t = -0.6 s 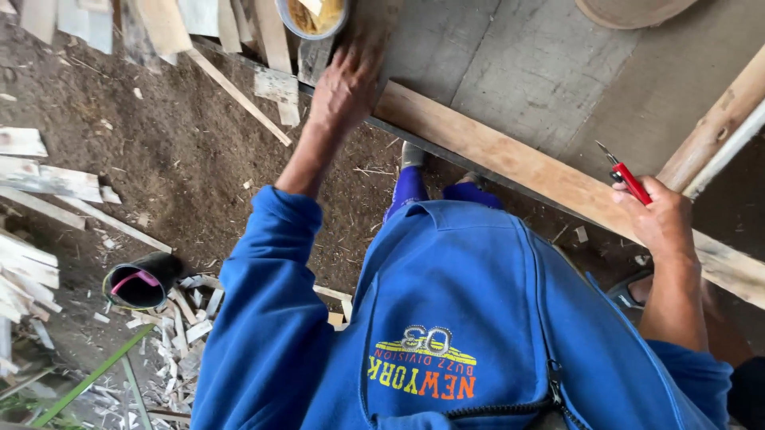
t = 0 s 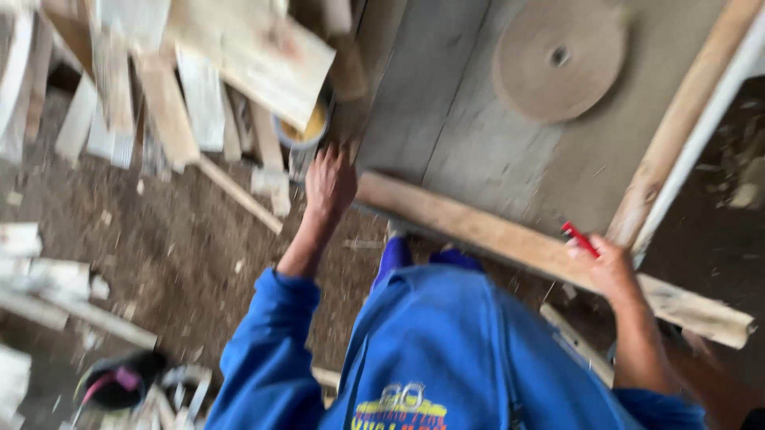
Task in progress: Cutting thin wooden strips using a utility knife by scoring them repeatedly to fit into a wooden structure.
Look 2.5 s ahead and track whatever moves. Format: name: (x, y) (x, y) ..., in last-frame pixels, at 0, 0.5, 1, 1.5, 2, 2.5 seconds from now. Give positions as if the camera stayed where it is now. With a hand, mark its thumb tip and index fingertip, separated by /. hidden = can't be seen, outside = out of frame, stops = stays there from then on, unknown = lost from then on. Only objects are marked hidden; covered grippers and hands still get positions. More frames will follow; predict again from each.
red utility knife: (581, 240) (587, 233) (593, 246) (570, 234) (563, 232) (598, 262)
long thin pale wooden strip: (550, 256) (558, 251) (553, 260) (536, 249) (519, 244) (544, 248)
left hand: (343, 167)/(351, 137) (387, 95)/(402, 68) (353, 129)/(380, 100) (356, 156)/(371, 133) (385, 182)/(383, 135) (393, 185)/(427, 145)
right hand: (573, 252)/(572, 244) (581, 251)/(579, 244) (586, 256)/(584, 248) (565, 246)/(565, 241) (561, 246)/(576, 245) (598, 271)/(603, 282)

